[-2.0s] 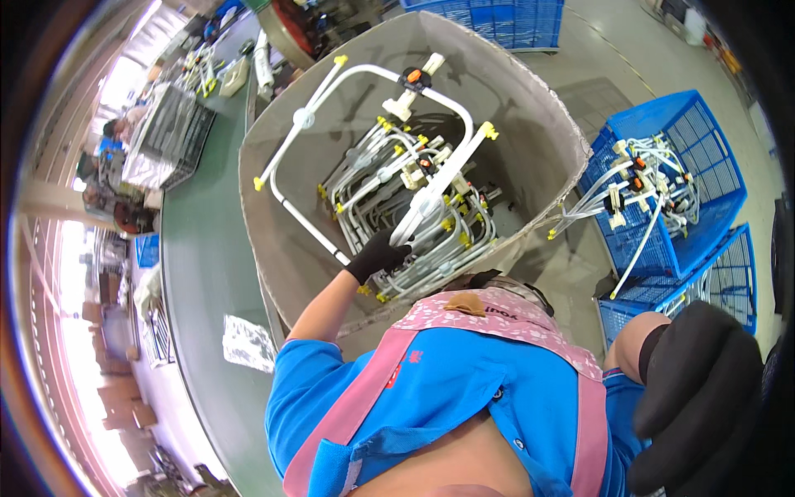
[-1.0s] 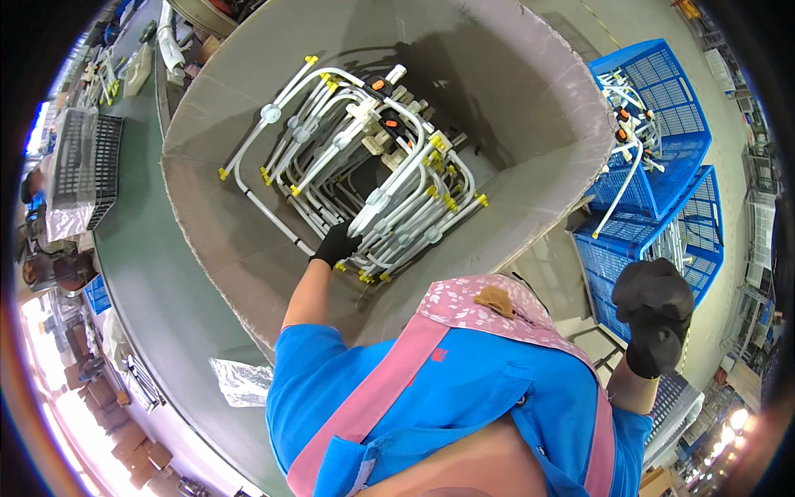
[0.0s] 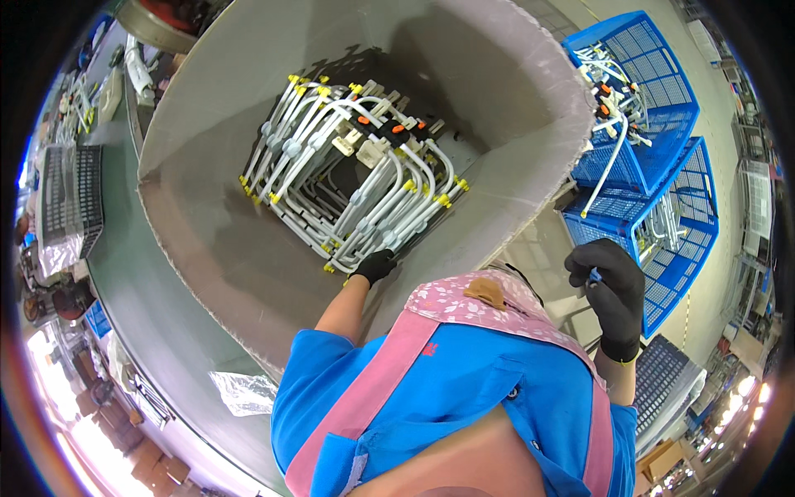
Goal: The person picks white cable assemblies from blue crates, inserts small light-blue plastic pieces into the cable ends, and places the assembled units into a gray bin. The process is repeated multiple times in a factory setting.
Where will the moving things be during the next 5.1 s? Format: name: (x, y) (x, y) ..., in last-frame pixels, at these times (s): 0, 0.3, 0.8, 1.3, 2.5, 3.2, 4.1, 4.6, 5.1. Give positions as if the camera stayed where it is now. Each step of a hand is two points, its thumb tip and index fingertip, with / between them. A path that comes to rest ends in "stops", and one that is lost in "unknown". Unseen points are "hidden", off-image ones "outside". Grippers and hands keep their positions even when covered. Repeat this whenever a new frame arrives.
assembled white tube frame with yellow caps: (354, 186) (399, 155) (399, 155) (399, 155) hidden hidden hidden hidden hidden
white U-shaped tube with black and orange fitting: (614, 137) (614, 137) (614, 137) (629, 130) (661, 160) (656, 232) (621, 252) (612, 237) (613, 211)
plain white U-shaped tube with yellow caps: hidden hidden hidden hidden hidden hidden (610, 247) (632, 246) (671, 285)
left hand: (395, 264)/(391, 255) (411, 209)/(410, 196) (612, 230)/(619, 217) (624, 157)/(619, 157) (657, 194)/(655, 187) (731, 290)/(718, 240) (637, 277)/(624, 260) (627, 269)/(616, 254) (608, 237)/(600, 223)
right hand: (589, 298)/(576, 258) (609, 283)/(604, 263) (646, 318)/(641, 309) (655, 315)/(651, 307) (686, 238)/(685, 231) (664, 237)/(666, 232) (611, 235)/(617, 230) (629, 234)/(625, 239) (670, 281)/(670, 286)

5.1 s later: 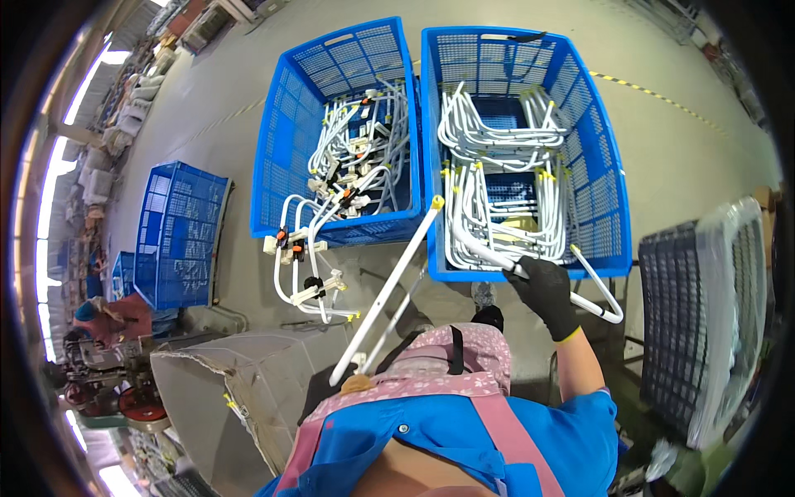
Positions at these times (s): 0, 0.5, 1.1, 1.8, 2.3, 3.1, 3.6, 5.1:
white U-shaped tube with black and orange fitting: (376, 313) (343, 329) (523, 481) (583, 480) (604, 457) (611, 438) (609, 445) (600, 491)
plain white U-shaped tube with yellow caps: (522, 270) (592, 391) outside (574, 473) (612, 449) (618, 428) (616, 434) (586, 495)
light-blue round plastic piece: hidden hidden hidden hidden hidden hidden (739, 319) outside
left hand: (351, 379)/(346, 368) (307, 380)/(312, 368) (454, 491)/(476, 474) (598, 463)/(605, 460) (719, 338)/(722, 342) (716, 334)/(712, 324) (726, 333)/(727, 329) (616, 459)/(621, 448)
right hand: (509, 275)/(523, 271) (611, 447)/(619, 444) outside outside (573, 493)/(578, 491) (587, 476)/(586, 479) (584, 480)/(583, 482) outside

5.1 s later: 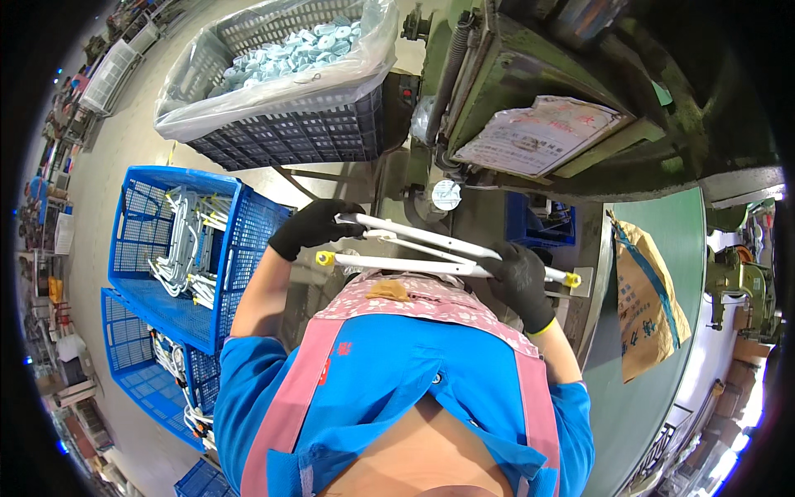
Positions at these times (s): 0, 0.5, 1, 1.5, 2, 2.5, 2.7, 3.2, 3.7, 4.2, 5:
white U-shaped tube with black and orange fitting: (429, 241) (406, 190) (409, 194) stops
plain white U-shaped tube with yellow caps: (429, 265) (425, 223) (427, 223) (429, 246) (433, 193) (432, 179) (432, 177) (446, 181) (446, 180) (445, 181) (438, 187)
left hand: (361, 226)/(361, 214) (349, 194)/(348, 189) (353, 196)/(350, 192) (351, 190)/(354, 183) (351, 190)/(352, 180) (352, 192)/(354, 180) (353, 194)/(354, 181) (355, 192)/(354, 182) (355, 193)/(354, 181) (382, 224)/(391, 210) (422, 273)/(428, 250)
right hand: (491, 275)/(483, 263) (499, 222)/(489, 203) (495, 227)/(488, 211) (493, 242)/(486, 230) (479, 219)/(477, 198) (477, 208)/(475, 192) (479, 212)/(477, 189) (474, 236)/(474, 205) (469, 243)/(474, 210) (469, 242)/(499, 192) (466, 232)/(486, 192)

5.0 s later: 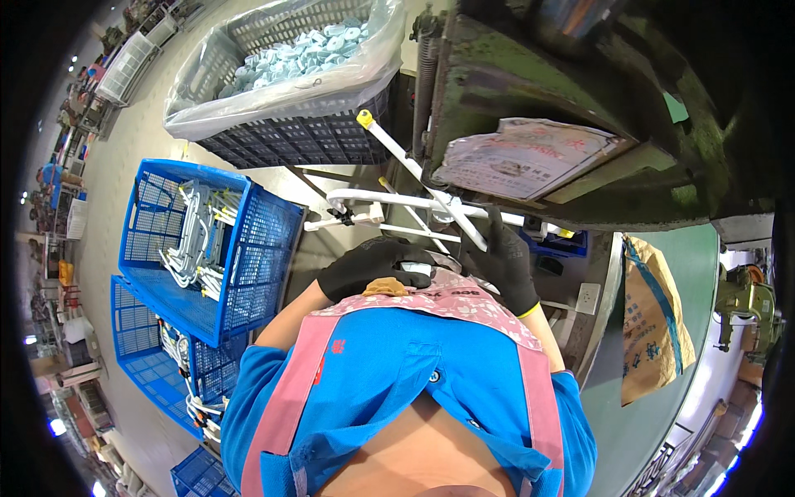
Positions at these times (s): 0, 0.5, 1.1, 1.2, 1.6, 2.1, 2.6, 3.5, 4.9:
white U-shaped tube with black and orange fitting: (416, 201) (408, 202) (431, 207) (430, 207) (436, 210) (419, 209) (424, 209) (431, 206) (444, 197)
plain white U-shaped tube with yellow caps: (441, 196) (451, 210) (456, 217) (455, 217) (457, 219) (451, 211) (442, 209) (439, 200) (450, 190)
light-blue round plastic piece: (417, 268) (432, 200) (437, 203) (437, 203) (441, 206) (438, 206) (440, 205) (453, 203) (468, 201)
left hand: (419, 284)/(427, 261) (443, 221)/(444, 188) (432, 215)/(435, 196) (429, 215)/(434, 195) (441, 219)/(448, 202) (384, 214)/(393, 179) (378, 205)/(391, 179) (386, 189)/(399, 168) (396, 175)/(408, 159)
right hand: (468, 243)/(489, 204) (465, 241)/(471, 224) (466, 240)/(480, 211) (465, 241)/(480, 204) (467, 239)/(476, 230) (479, 232)/(488, 211) (478, 226)/(491, 203) (487, 229)/(499, 215) (498, 235)/(515, 220)

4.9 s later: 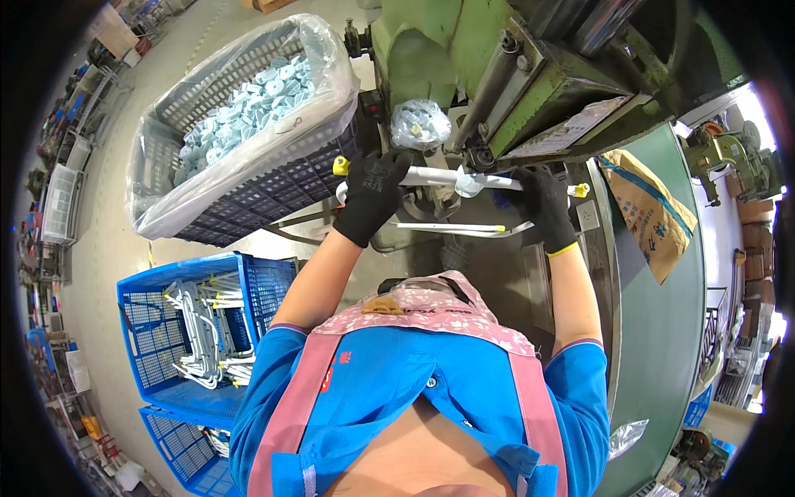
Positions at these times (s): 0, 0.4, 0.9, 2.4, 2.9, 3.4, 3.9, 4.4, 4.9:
white U-shaped tube with black and orange fitting: (447, 184) (442, 238) (455, 249) (409, 240) (392, 245) (402, 246) (394, 244) (414, 242) (467, 240)
plain white U-shaped tube with yellow caps: (450, 176) (441, 234) (457, 241) (421, 227) (404, 227) (405, 227) (402, 225) (404, 225) (462, 231)
light-blue round plastic piece: (468, 188) (461, 233) hidden hidden hidden hidden hidden hidden hidden
light-blue round plastic piece: (470, 179) (462, 229) hidden hidden hidden hidden hidden hidden hidden
light-blue round plastic piece: hidden hidden hidden hidden hidden hidden hidden (354, 91) (465, 185)
left hand: (397, 183)/(404, 163) (446, 245)/(456, 214) (445, 253)/(445, 240) (284, 134)/(280, 121) (271, 101)/(268, 105) (293, 107)/(283, 114) (285, 102)/(280, 104) (353, 102)/(350, 87) (468, 194)/(459, 173)
right hand: (504, 196)/(512, 178) (468, 235)/(468, 219) (525, 278)/(522, 274) (478, 269)/(477, 254) (459, 261)/(457, 247) (460, 267)/(458, 253) (453, 266)/(455, 250) (461, 251)/(460, 238) (501, 240)/(499, 227)

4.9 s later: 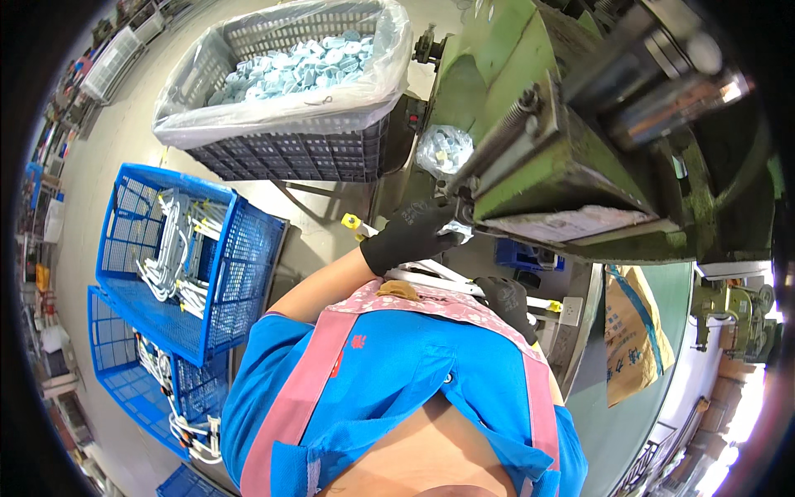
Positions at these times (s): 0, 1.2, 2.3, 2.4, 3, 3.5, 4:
white U-shaped tube with black and orange fitting: (441, 281) (424, 238) (413, 232) (412, 230) (397, 224) (396, 222) (371, 222)
plain white U-shaped tube with yellow caps: (441, 271) (423, 223) (411, 223) (410, 221) (402, 217) (402, 217) (375, 209)
light-blue round plastic piece: hidden hidden hidden hidden (417, 280) (437, 268) (449, 235)
left hand: (458, 239)/(460, 215) (368, 224)/(367, 206) (365, 216)/(360, 202) (363, 214)/(360, 198) (416, 291)/(429, 268) (453, 288)/(447, 250) (458, 249)/(446, 219)
right hand: (474, 297)/(478, 283) (474, 242)/(479, 226) (486, 244)/(473, 231) (479, 251)/(469, 236) (467, 260)/(467, 235) stops

